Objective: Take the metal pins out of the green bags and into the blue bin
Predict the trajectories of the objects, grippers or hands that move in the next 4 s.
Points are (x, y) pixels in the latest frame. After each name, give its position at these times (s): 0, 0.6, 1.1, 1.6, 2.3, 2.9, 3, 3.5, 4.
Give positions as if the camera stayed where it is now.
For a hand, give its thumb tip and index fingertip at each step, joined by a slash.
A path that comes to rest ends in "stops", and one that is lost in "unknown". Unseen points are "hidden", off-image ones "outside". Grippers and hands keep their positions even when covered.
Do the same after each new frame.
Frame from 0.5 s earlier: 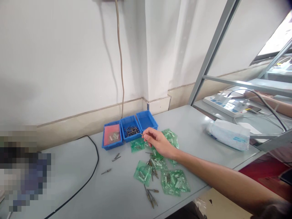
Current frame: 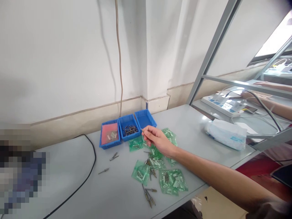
metal pin: (142, 130) (143, 131) (143, 131) (141, 134) (140, 135) (144, 129) (143, 130) (139, 137) (142, 134)
right hand: (144, 130)/(144, 135) (143, 133)/(145, 134) (144, 131)/(145, 137) (142, 133)/(141, 138) (141, 136)/(142, 136) (145, 132)/(143, 134) (144, 132)/(143, 134) (140, 142)/(143, 139) (143, 137)/(145, 137)

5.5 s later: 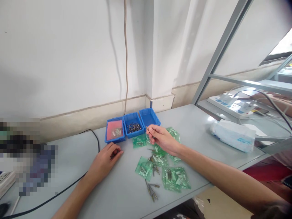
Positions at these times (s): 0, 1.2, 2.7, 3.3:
metal pin: (147, 128) (147, 129) (141, 137) (147, 133)
left hand: (122, 152)/(120, 153) (120, 152)/(112, 160) (123, 153)/(122, 154) (121, 151)/(114, 156)
right hand: (148, 128)/(148, 135) (146, 131)/(149, 133) (144, 137)/(144, 138) (146, 130)/(150, 138)

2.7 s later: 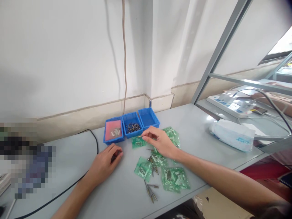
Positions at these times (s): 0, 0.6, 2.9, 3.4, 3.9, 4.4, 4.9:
metal pin: (140, 137) (146, 133) (133, 159) (133, 159) (133, 159) (133, 159) (135, 151)
left hand: (121, 154)/(121, 154) (120, 151)/(113, 156) unknown
right hand: (143, 137)/(143, 138) (145, 130)/(149, 138) (141, 136)/(143, 140) (141, 138)/(142, 142) (141, 137)/(142, 142) (138, 159)/(134, 156) (137, 158)/(137, 160)

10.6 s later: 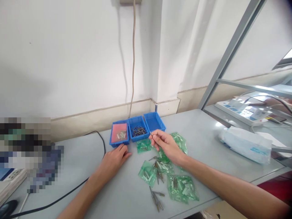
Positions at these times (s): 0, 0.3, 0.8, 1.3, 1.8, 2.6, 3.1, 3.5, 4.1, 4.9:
metal pin: (151, 135) (151, 135) (145, 146) (150, 135) (151, 133) (148, 137) (151, 130) hidden hidden hidden
small green bag of pins: (147, 173) (147, 173) (147, 173) (147, 173) (147, 173) (147, 173) (147, 173) (147, 173) (147, 173) (149, 163)
right hand: (152, 134)/(150, 139) (152, 135)/(153, 137) (148, 145)/(148, 147) (152, 137)/(151, 142) (152, 135)/(151, 139) (150, 138)/(151, 138) (155, 133)/(152, 135) (151, 140)/(144, 134) (145, 173)/(149, 158) (149, 153)/(153, 155)

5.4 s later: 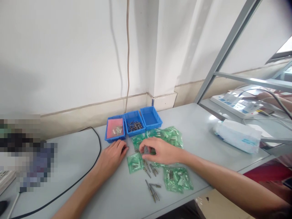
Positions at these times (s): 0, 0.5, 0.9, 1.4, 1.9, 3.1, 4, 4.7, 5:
small green bag of pins: (135, 162) (135, 162) (134, 161) (126, 159) (123, 158) (120, 154) (128, 152) hidden hidden
bunch of metal pins: (153, 190) (153, 190) (153, 190) (153, 190) (153, 190) (144, 160) hidden (143, 151) (143, 151)
left hand: (126, 148)/(125, 150) (126, 148)/(124, 150) (138, 175)/(135, 152) (127, 160)/(131, 151) (131, 161)/(126, 153) (125, 152)/(126, 152) (133, 152)/(132, 147) (131, 154)/(125, 148) (130, 154)/(124, 148)
right hand: (144, 158)/(142, 154) (143, 165)/(144, 157) (144, 154)/(143, 154) (146, 149)/(142, 150) (146, 168)/(139, 148) (133, 154)/(136, 141) (142, 149)/(145, 150) (147, 129)/(151, 131) (144, 132)/(148, 133)

